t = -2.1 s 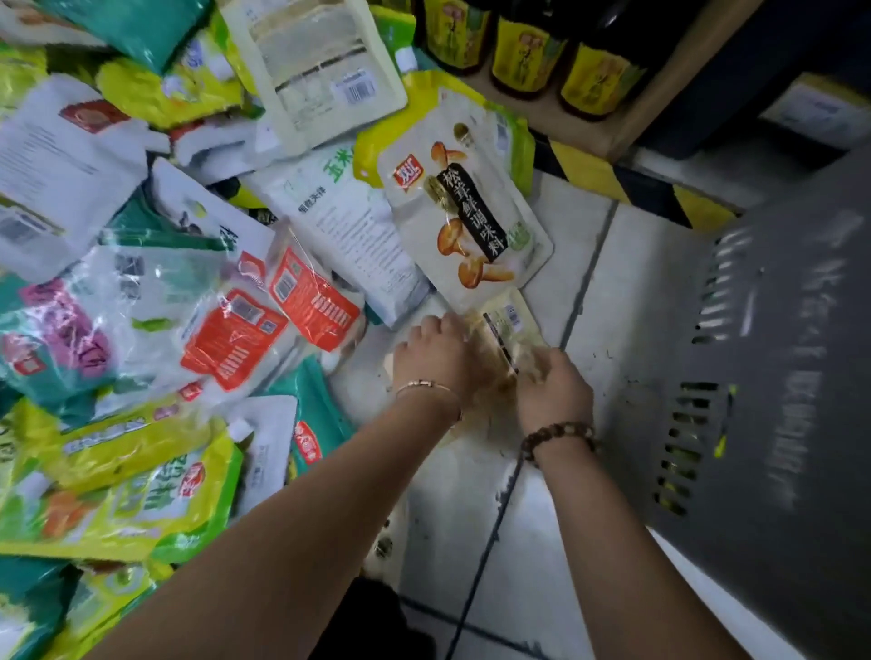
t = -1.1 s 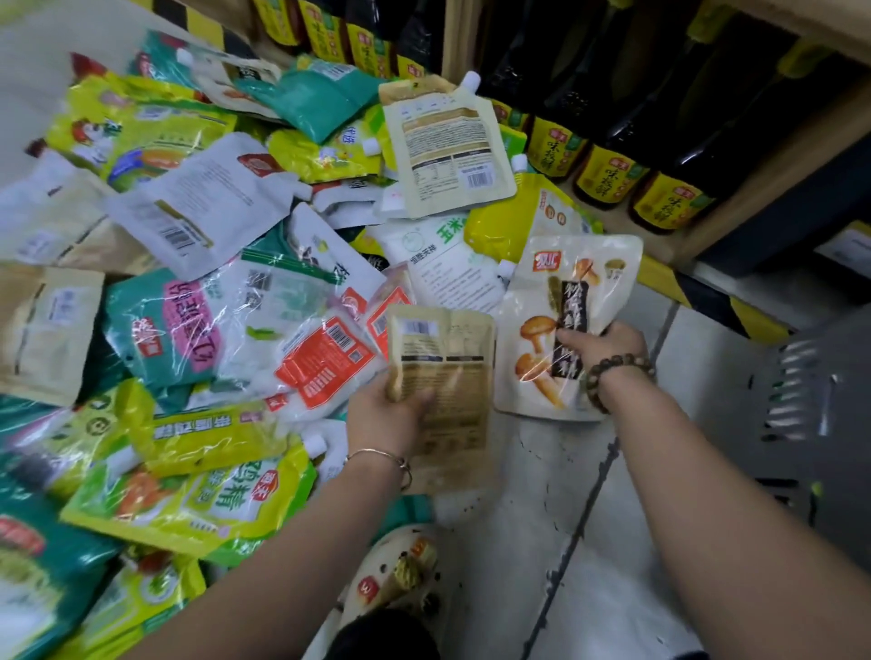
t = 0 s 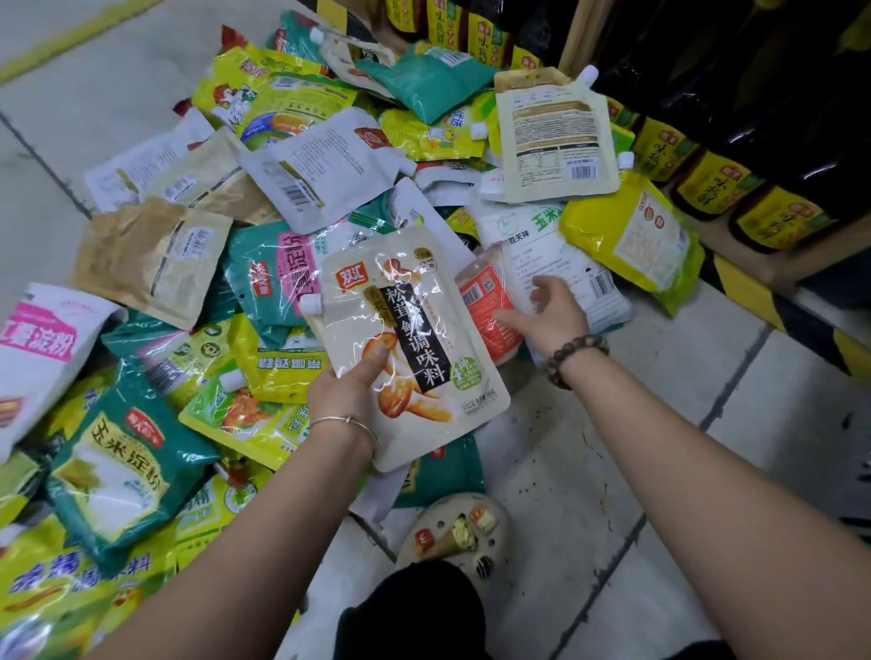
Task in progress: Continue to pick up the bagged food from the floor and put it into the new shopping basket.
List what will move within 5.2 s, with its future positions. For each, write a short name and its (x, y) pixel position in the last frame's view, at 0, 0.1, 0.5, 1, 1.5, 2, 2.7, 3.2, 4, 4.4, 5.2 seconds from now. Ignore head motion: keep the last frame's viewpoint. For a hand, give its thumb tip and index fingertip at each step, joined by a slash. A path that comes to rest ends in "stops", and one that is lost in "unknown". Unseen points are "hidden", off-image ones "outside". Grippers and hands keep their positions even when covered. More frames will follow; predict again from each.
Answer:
cream mushroom seasoning pouch with black label: (408, 343) (409, 344) (406, 346) (439, 117) hidden hidden hidden outside outside outside hidden
clear bag with red label: (487, 310) (486, 304) (512, 328) outside hidden hidden hidden outside outside outside hidden
left hand: (385, 347)/(378, 345) (385, 349)/(377, 346) (380, 347)/(373, 347) (395, 99)/(372, 113) unknown
right hand: (489, 309)/(529, 281) (470, 325)/(506, 303) (508, 323)/(510, 312) (711, 30)/(742, 17) unknown

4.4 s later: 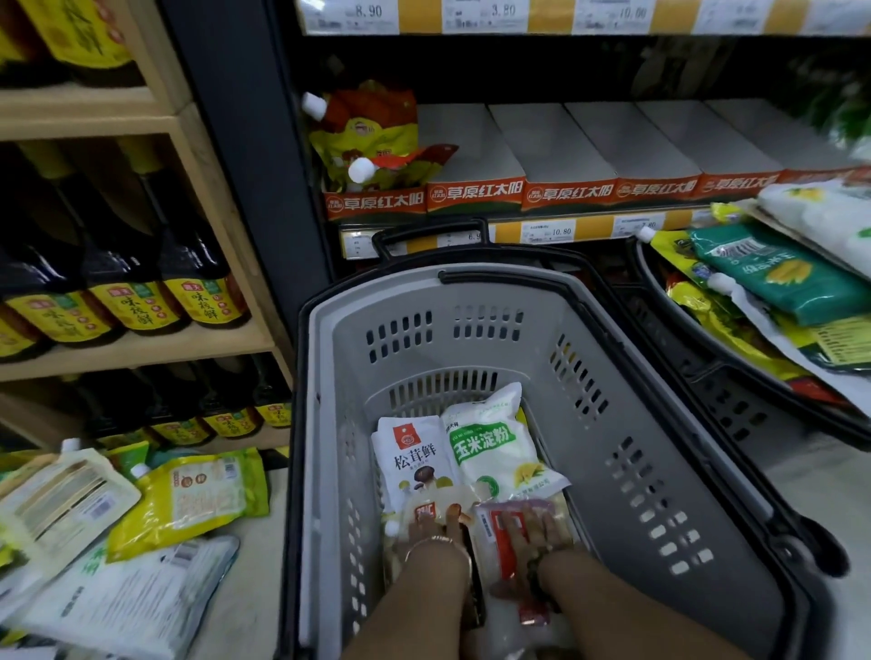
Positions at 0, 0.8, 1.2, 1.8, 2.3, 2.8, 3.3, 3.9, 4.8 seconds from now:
white spouted mushroom pouch with gold top: (61, 506) (61, 506) (61, 506) (62, 500) (67, 503) (43, 563) (41, 582) (28, 601) (19, 593)
yellow chicken seasoning pouch: (188, 499) (188, 499) (188, 499) (188, 499) (188, 499) (188, 499) (181, 502) (189, 498) (103, 490)
left hand: (451, 572)/(451, 499) (214, 431)/(199, 371) (46, 535)/(37, 496) (50, 527)/(45, 505) (20, 559)/(23, 548) (35, 549)/(70, 550) outside/(4, 585) outside outside
right hand: (485, 591)/(504, 501) (239, 408)/(242, 350) (93, 472)/(94, 448) (118, 504)/(144, 471) (89, 494)/(104, 498) (37, 611)/(37, 592) (200, 528)/(164, 482) (223, 501)/(179, 475) (114, 476)/(101, 466)

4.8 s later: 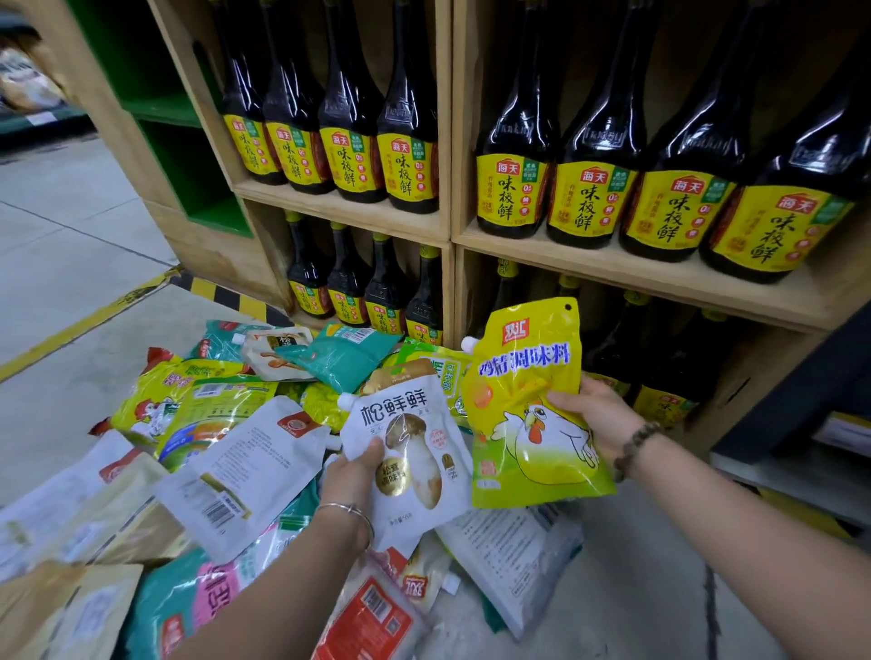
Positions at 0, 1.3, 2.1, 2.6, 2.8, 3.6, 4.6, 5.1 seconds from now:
white spouted mushroom pouch with gold top: (408, 456) outside outside outside outside outside outside hidden
yellow chicken seasoning pouch: (531, 406) outside outside outside outside outside outside outside
left hand: (381, 433)/(384, 438) (783, 247)/(801, 288) outside outside outside outside outside (597, 365)/(588, 319)
right hand: (543, 396)/(536, 378) outside outside outside outside outside outside (677, 346)/(683, 298)

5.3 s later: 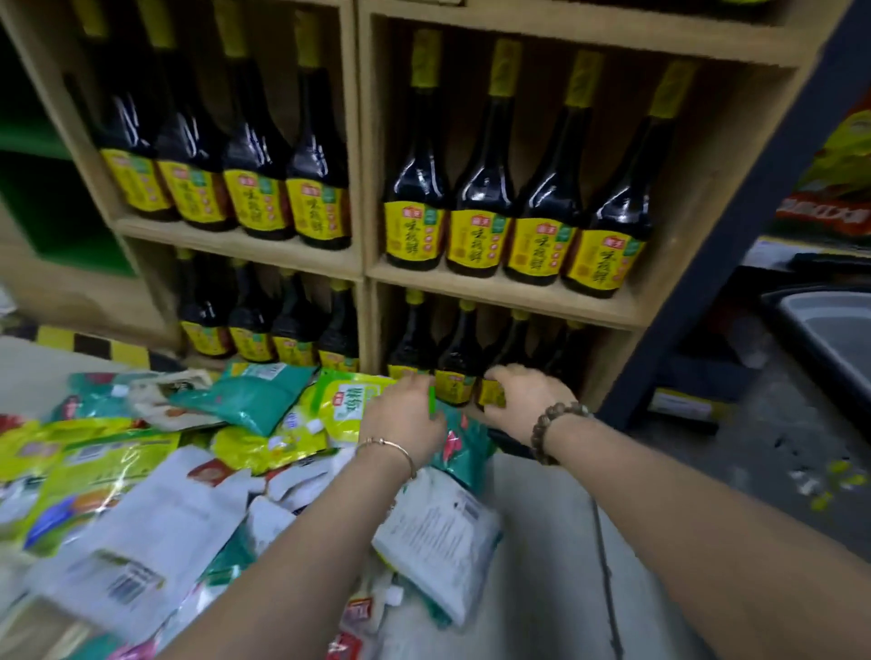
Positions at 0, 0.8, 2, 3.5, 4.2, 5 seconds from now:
green and yellow chicken essence pouch: (357, 404) (380, 406) (338, 479) (419, 382) (553, 287) outside
teal starch bag: (465, 446) (465, 446) (429, 434) (521, 380) (742, 278) outside
left hand: (436, 406)/(429, 371) (339, 464)/(342, 438) (336, 466)/(330, 452) (413, 374)/(407, 360) (547, 276)/(538, 261) outside
right hand: (477, 405)/(480, 375) (409, 433)/(378, 404) (427, 428)/(443, 399) (561, 334)/(557, 359) (821, 211)/(798, 215) outside

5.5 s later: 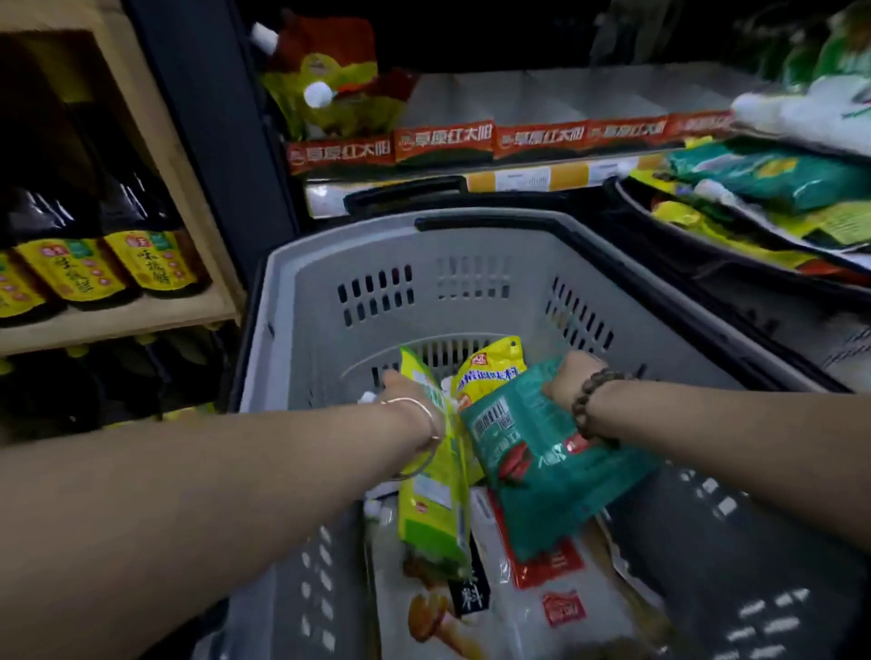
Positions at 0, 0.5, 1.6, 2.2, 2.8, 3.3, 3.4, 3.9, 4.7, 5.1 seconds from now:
green and yellow chicken essence pouch: (386, 435) (414, 523) (441, 600) (454, 566) stops
teal starch bag: (551, 456) (544, 489) (562, 533) (531, 497) stops
white corn starch bag with green lettering: (99, 622) (99, 622) (99, 622) (99, 622) (99, 622) (99, 622) (99, 622) (93, 626) outside outside
right hand: (546, 382)/(555, 379) (537, 454)/(518, 375) (556, 556)/(564, 507) (364, 363)/(360, 319) outside (77, 558)/(106, 531) (90, 577)/(127, 536) (64, 611)/(141, 566) outside outside

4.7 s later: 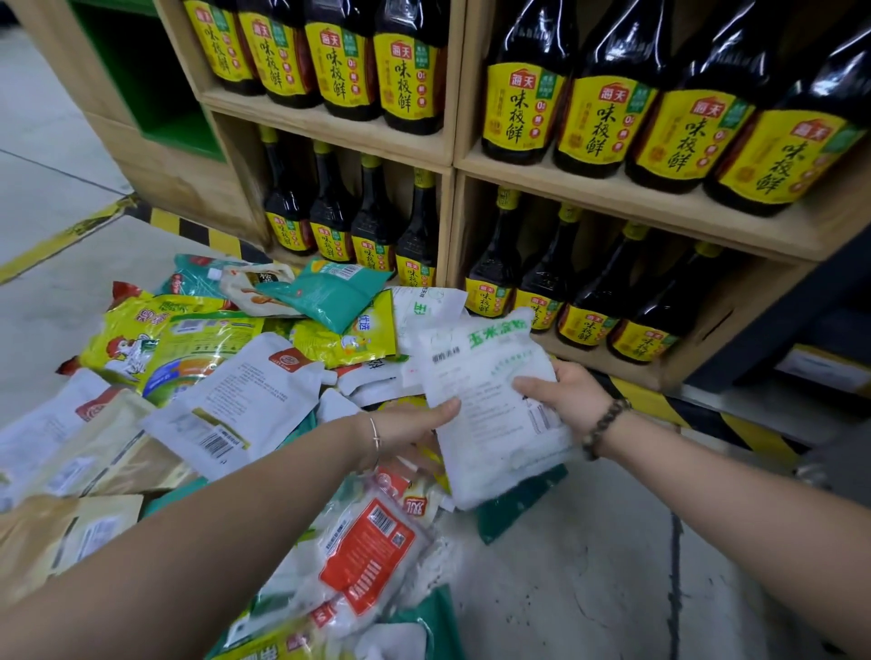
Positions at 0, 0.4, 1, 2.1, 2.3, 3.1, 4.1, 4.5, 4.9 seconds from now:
white corn starch bag with green lettering: (493, 406) (398, 398) (370, 376) hidden hidden outside outside outside outside
white and pink sweet potato starch bag: (448, 333) (448, 333) (445, 332) hidden hidden outside outside outside outside
left hand: (459, 388)/(461, 422) (382, 370)/(379, 368) (352, 358)/(351, 355) unknown
right hand: (505, 381)/(502, 374) (456, 354)/(462, 377) (446, 321)/(470, 337) unknown

